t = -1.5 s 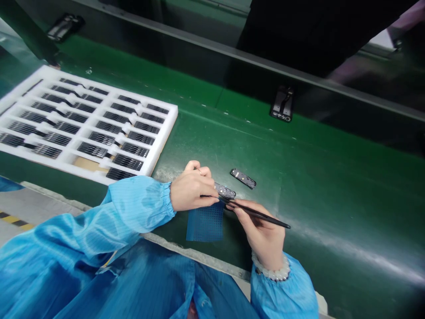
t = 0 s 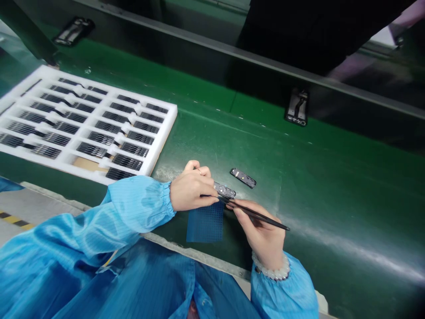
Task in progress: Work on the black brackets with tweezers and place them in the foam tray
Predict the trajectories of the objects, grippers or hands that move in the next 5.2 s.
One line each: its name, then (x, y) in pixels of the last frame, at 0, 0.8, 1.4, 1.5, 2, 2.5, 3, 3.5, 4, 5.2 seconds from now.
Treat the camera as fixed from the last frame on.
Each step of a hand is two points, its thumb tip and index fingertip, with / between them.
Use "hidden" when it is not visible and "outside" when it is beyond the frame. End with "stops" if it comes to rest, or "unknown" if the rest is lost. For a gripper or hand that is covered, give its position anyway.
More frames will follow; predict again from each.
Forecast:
black tweezers: (257, 214) (257, 213) (266, 211) (266, 210) (266, 200) (266, 200) (266, 203) (262, 212) (237, 195) (241, 208)
blue adhesive sheet: (205, 220) (206, 221) (215, 220) (214, 219) (203, 230) (202, 231) (202, 231) (202, 231) (200, 224) (212, 222)
left hand: (220, 197)/(214, 199) (220, 197)/(213, 199) (224, 204)/(218, 196) (224, 204)/(217, 195) (220, 210)/(213, 207) (219, 209)/(213, 206) (219, 209)/(212, 206) (220, 209)/(212, 206) (216, 204)/(212, 199) (220, 207)/(221, 197)
right hand: (234, 211)/(234, 202) (235, 211)/(234, 201) (243, 207)/(242, 201) (245, 205)/(244, 199) (250, 194)/(247, 192) (249, 194)/(247, 192) (248, 197)/(246, 193) (244, 206)/(243, 199) (227, 199)/(224, 191) (224, 206)/(226, 203)

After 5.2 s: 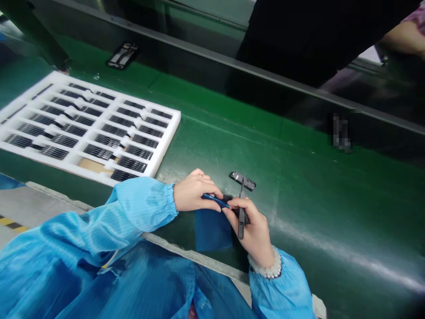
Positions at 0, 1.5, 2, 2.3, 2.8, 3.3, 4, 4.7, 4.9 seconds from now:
black tweezers: (242, 211) (262, 212) (261, 212) (260, 211) (261, 212) (264, 205) (263, 204) (263, 205) (262, 209)
blue adhesive sheet: (213, 224) (210, 223) (208, 223) (208, 223) (207, 223) (201, 233) stops
left hand: (221, 210)/(222, 200) (222, 204)/(219, 206) (221, 204)/(218, 207) (221, 204)/(218, 208) (220, 204)/(218, 207) (218, 209)/(213, 212) stops
right hand: (225, 209)/(227, 206) (243, 209)/(241, 203) (241, 209)/(239, 204) (242, 209)/(240, 204) (243, 209)/(242, 204) (248, 200)/(246, 198) (247, 200)/(245, 199) (245, 200)/(244, 199) (244, 205)/(243, 202)

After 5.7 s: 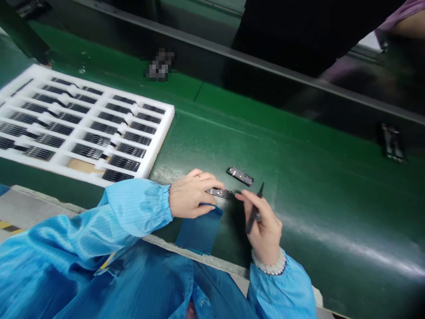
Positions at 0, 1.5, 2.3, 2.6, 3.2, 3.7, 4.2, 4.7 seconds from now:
black tweezers: (255, 208) (265, 209) (256, 211) (254, 210) (262, 207) (256, 202) stops
blue adhesive sheet: (199, 230) (212, 221) (207, 225) (205, 225) (203, 228) (198, 233) stops
left hand: (215, 205)/(211, 206) (218, 204)/(219, 196) (220, 206)/(212, 205) (220, 206)/(212, 206) (217, 210)/(211, 208) stops
right hand: (242, 204)/(240, 193) (250, 204)/(246, 191) (232, 208)/(230, 200) (232, 208)/(229, 201) (244, 202)/(240, 199) (238, 197)/(236, 198) stops

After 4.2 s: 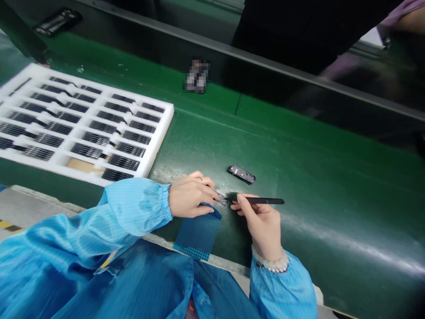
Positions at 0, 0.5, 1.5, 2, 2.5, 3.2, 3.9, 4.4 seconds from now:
black tweezers: (255, 200) (255, 201) (230, 196) (266, 178) (252, 176) (253, 186) (245, 177) (254, 189)
blue adhesive sheet: (198, 232) (198, 232) (197, 230) (198, 222) stops
black bracket: (220, 198) (220, 198) (217, 199) (241, 173) (236, 174) (235, 177) (235, 177) (185, 166)
black bracket: (242, 175) (242, 175) (242, 175) (243, 175) (237, 176) (236, 179) (235, 179) (186, 169)
left hand: (215, 211)/(210, 210) (214, 210)/(210, 209) (213, 212)/(209, 211) (211, 204)/(217, 190) (222, 181)/(224, 166) (226, 161)/(226, 153) (231, 179)/(233, 172) (174, 170)/(187, 162)
right hand: (237, 195)/(235, 196) (237, 196)/(235, 196) (219, 203)/(215, 195) (246, 182)/(249, 174) (242, 179)/(241, 173) (241, 183)/(244, 180) (238, 181)/(234, 178) (227, 188)/(237, 176)

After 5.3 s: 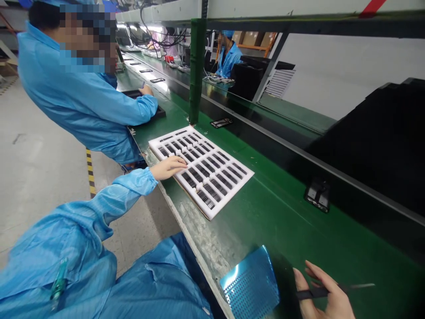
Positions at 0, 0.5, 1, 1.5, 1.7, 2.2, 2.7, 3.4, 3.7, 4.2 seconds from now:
black tweezers: (330, 291) (335, 297) (339, 303) (344, 310) outside outside outside outside outside (314, 317)
blue adhesive sheet: (250, 286) (250, 286) (250, 286) (250, 286) (250, 286) (250, 286) (250, 290) (272, 296) stops
black bracket: hidden hidden (176, 162) (271, 221) (278, 246) (278, 253) (283, 255) stops
left hand: (181, 168)/(187, 169) (173, 164)/(178, 165) (175, 162)/(177, 162) (265, 226)/(267, 220) (269, 247)/(279, 238) (268, 245)/(274, 240) (258, 279)/(268, 267) (276, 282)/(284, 274) (277, 281)/(272, 278) (281, 290)/(289, 273)

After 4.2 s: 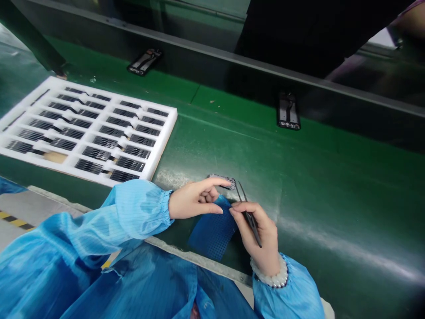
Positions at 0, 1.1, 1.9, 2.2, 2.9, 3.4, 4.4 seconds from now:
black tweezers: (248, 214) (272, 214) (262, 215) (270, 213) (245, 220) (269, 216) (262, 217)
blue adhesive sheet: (212, 229) (208, 225) (207, 230) (207, 230) (203, 230) stops
left hand: (223, 212)/(229, 192) (222, 205)/(209, 208) (221, 206)/(230, 198) (221, 206)/(233, 191) (223, 211)/(228, 206) (222, 211)/(219, 210) (221, 208)/(216, 210)
right hand: (233, 213)/(231, 211) (269, 209)/(252, 201) (270, 205)/(257, 212) (252, 209)/(247, 199) (227, 218)/(231, 213) (256, 212)/(251, 197) (239, 214)/(237, 206)

